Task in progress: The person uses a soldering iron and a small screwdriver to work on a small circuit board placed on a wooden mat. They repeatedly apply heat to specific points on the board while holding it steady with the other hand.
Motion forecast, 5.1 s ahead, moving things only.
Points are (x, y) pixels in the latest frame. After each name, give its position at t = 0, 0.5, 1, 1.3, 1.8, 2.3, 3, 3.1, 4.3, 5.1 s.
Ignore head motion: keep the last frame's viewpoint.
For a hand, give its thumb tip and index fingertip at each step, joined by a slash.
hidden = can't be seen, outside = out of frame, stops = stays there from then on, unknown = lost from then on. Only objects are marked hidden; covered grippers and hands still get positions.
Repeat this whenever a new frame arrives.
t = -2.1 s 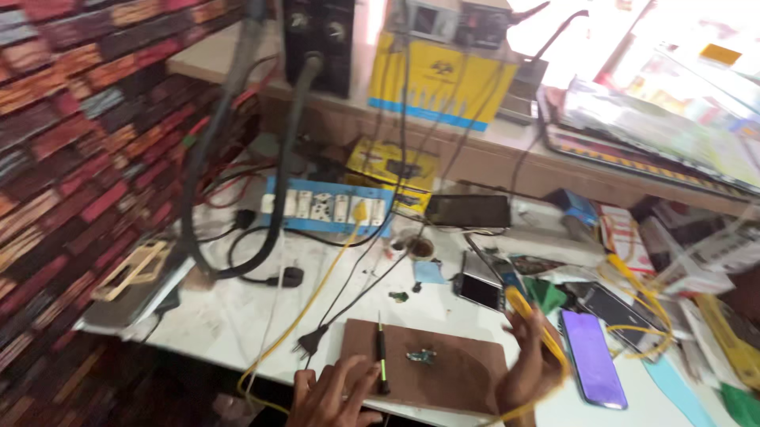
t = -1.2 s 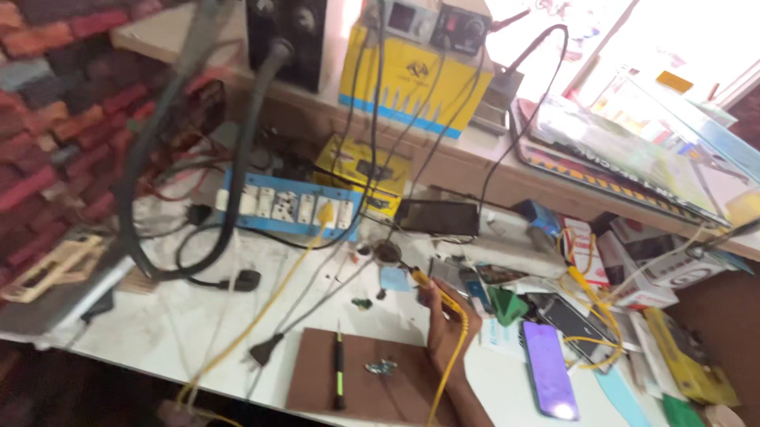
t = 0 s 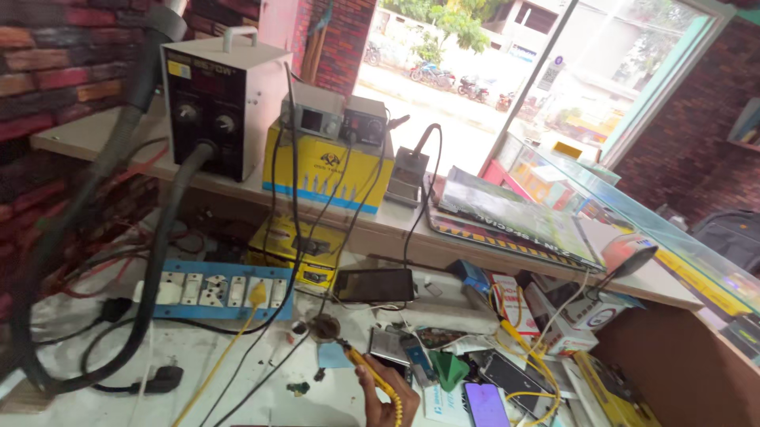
yellow soldering iron: (354, 355) (380, 371) (369, 369) (365, 369) (366, 370) (366, 373) (373, 370) (377, 374) outside outside
left hand: outside/(418, 415) outside outside outside (298, 408)/(302, 398) (263, 370)/(274, 369) (281, 389)/(280, 380) outside/(311, 405) outside outside
right hand: (361, 371)/(367, 360) (388, 384)/(392, 372) (375, 381)/(379, 364) (368, 383)/(374, 366) (371, 382)/(375, 366) (372, 385)/(376, 368) (381, 381)/(382, 368) (391, 385)/(390, 375) outside outside

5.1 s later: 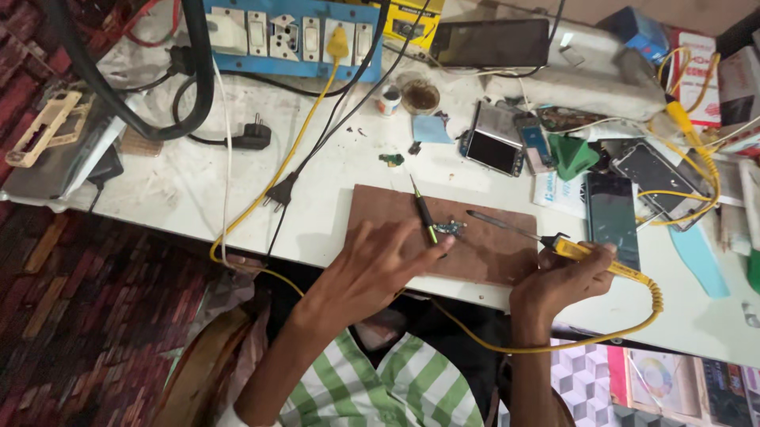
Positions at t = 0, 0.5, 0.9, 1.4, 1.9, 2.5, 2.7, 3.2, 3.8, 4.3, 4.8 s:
yellow soldering iron: (568, 248) (587, 240) (570, 245) (563, 246) (563, 249) (562, 249) (561, 249) (560, 249) (559, 242) stops
black and green screwdriver: (424, 213) (437, 226) (464, 182) (463, 171) (452, 163) (458, 173) (456, 178) (440, 189) (456, 190) (457, 172) (449, 183)
left hand: (404, 262)/(443, 236) (419, 233)/(437, 227) (448, 186)/(453, 174) (446, 194)/(457, 177) (436, 187)/(449, 173) (435, 189)/(449, 170) (439, 185)/(449, 170) (437, 194)/(455, 174) (450, 202)/(465, 171) (442, 203)/(460, 166) (438, 201)/(457, 154)
right hand: (613, 248)/(580, 254) (627, 241)/(599, 240) (611, 243)/(591, 248) (607, 243)/(583, 247) (607, 245)/(583, 248) (612, 249)/(585, 251) (610, 248)/(583, 251) (604, 246)/(582, 252) (605, 237)/(583, 244) (594, 232)/(574, 241) (596, 235)/(577, 247)

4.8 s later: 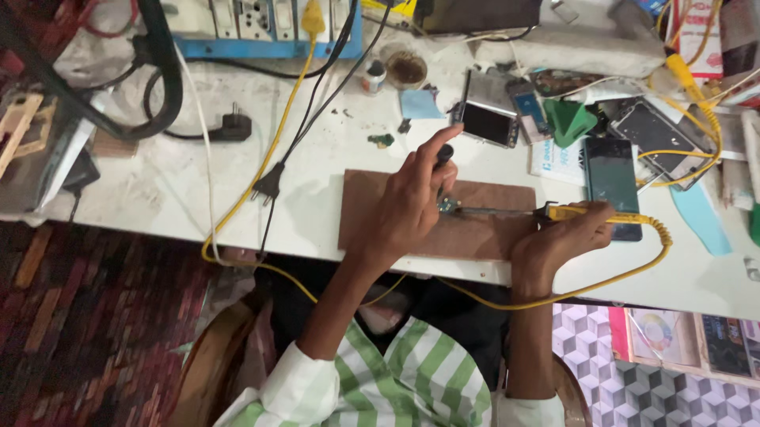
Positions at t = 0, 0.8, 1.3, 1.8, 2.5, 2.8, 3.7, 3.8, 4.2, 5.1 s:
yellow soldering iron: (562, 212) (561, 214) (560, 214) (564, 213) (540, 202) (532, 198) (525, 209) (529, 215) (514, 215) (532, 202)
black and green screwdriver: (443, 166) (439, 168) (441, 167) (441, 158) (443, 161) (448, 162) (443, 162) (442, 164) (440, 164) (484, 184)
left hand: (436, 178)/(453, 127) (435, 178)/(449, 126) (439, 179)/(450, 127) (436, 177)/(450, 119) (441, 170)/(448, 124) (438, 174)/(453, 129) (429, 172)/(450, 128) (432, 173)/(451, 129) (445, 160)/(451, 121) (459, 213)/(500, 159)
right hand: (604, 203)/(584, 217) (602, 203)/(581, 216) (604, 203)/(582, 221) (618, 203)/(593, 216) (592, 184)/(572, 194) (581, 171)/(560, 196) (531, 191)/(542, 214) (540, 185)/(544, 216) (519, 187)/(519, 213) (537, 186)/(537, 197)

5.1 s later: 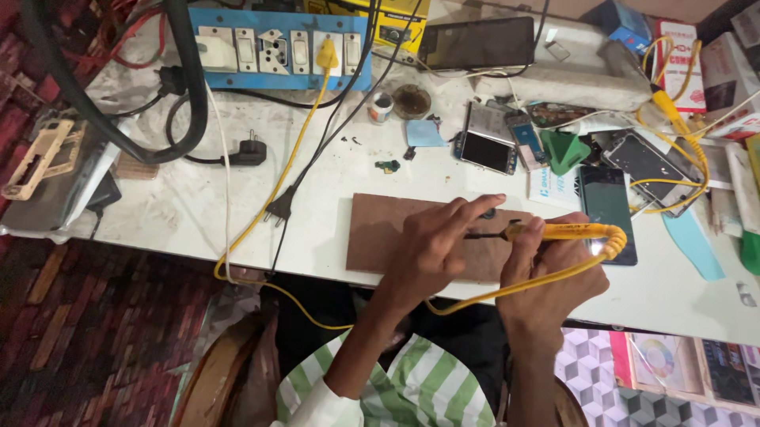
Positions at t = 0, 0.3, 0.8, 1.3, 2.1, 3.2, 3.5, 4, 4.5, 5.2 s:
yellow soldering iron: (530, 232) (524, 234) (517, 217) (519, 225) (493, 124) (484, 118) (484, 118) (454, 126) (460, 124) (482, 134)
black and green screwdriver: (484, 215) (477, 215) (463, 207) (467, 212) (447, 206) (461, 196) (444, 202) (419, 235) (410, 216) (406, 198)
small circuit board: hidden hidden hidden hidden (445, 229) (444, 234) (444, 235) (432, 236) (420, 236) (420, 236)
left hand: (461, 241)/(499, 193) (451, 237)/(490, 192) (440, 229)/(476, 182) (443, 230)/(477, 184) (439, 208)/(454, 172) (462, 195)/(471, 163) (444, 200)/(456, 170) (415, 233)/(431, 203) (405, 211)/(417, 177) (406, 195)/(411, 162)
right hand: (535, 218)/(534, 228) (527, 214)/(532, 230) (513, 203)/(518, 220) (514, 205)/(530, 230) (495, 142)/(496, 119) (482, 123)/(486, 109) (483, 126)/(486, 109) (454, 135)/(450, 121) (458, 132)/(459, 113) (498, 133)/(495, 127)

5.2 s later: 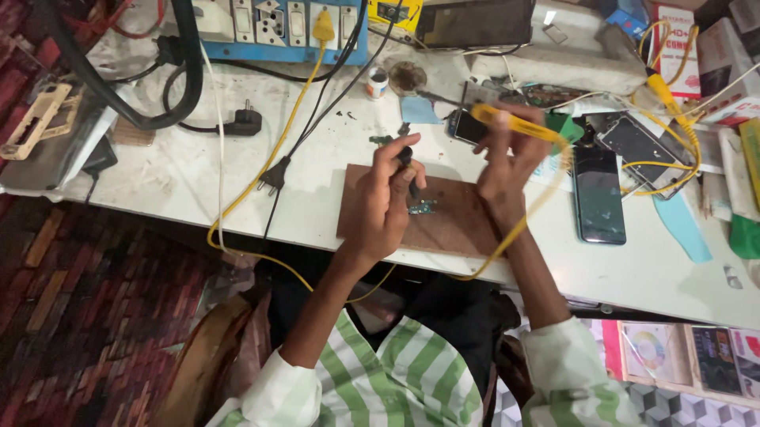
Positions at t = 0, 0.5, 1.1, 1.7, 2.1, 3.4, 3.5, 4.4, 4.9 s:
yellow soldering iron: (487, 114) (576, 231) (576, 213) (539, 217) (542, 219) (542, 217) (541, 216) (529, 211) (534, 214)
black and green screwdriver: (410, 173) (404, 175) (391, 173) (408, 178) (404, 178) (403, 184) (406, 187) (406, 185) (398, 184)
brown wooden mat: (427, 211) (441, 227) (436, 222) stops
left hand: (410, 169)/(416, 138) (401, 168)/(406, 138) (387, 164)/(387, 133) (408, 166)/(416, 142) (401, 169)/(408, 142) (401, 174)/(412, 146) (407, 178)/(420, 151) (393, 188)/(409, 145) (387, 185)/(400, 139)
right hand: (503, 112)/(500, 108) (622, 245)/(582, 234) (611, 218)/(579, 215) (568, 202)/(555, 213) (573, 209)/(558, 218) (570, 203)/(554, 214) (570, 203)/(557, 213) (557, 198)/(547, 208) (563, 202)/(551, 211)

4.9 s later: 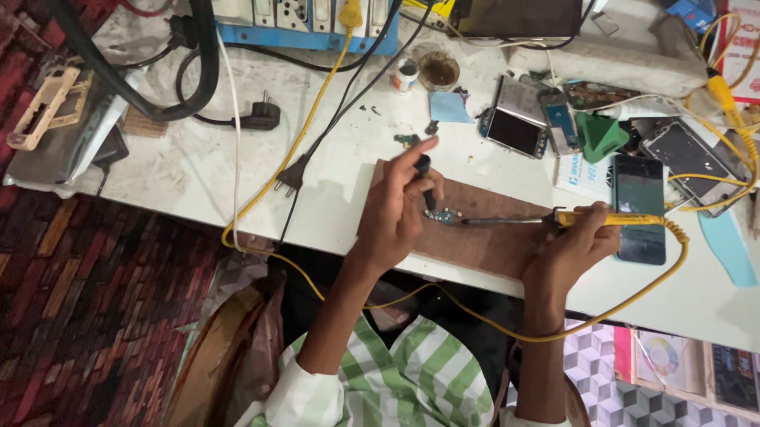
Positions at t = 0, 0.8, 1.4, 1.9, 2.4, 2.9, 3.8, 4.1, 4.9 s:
yellow soldering iron: (569, 218) (568, 220) (570, 221) (568, 219) (569, 219) (570, 221) (552, 215) (560, 215) (566, 218)
black and green screwdriver: (426, 184) (414, 180) (409, 179) (409, 181) (408, 182) (411, 184) (419, 192) (411, 188) (421, 203)
small circuit board: (443, 216) (433, 217) (430, 214) (427, 215) (426, 216) (429, 217) (425, 229) (422, 227) (440, 218)
left hand: (413, 184)/(431, 136) (404, 173)/(411, 129) (401, 171)/(409, 126) (403, 170)/(410, 126) (401, 171)/(406, 126) (400, 176)/(410, 128) (413, 186)/(418, 133) (402, 183)/(398, 133) (414, 205)/(408, 162)
right hand: (603, 209)/(588, 217) (602, 211)/(586, 218) (607, 212)/(591, 220) (604, 211)/(587, 220) (605, 211)/(590, 218) (608, 213)/(591, 220) (588, 199)/(571, 208) (599, 203)/(581, 210) (605, 210)/(586, 215)

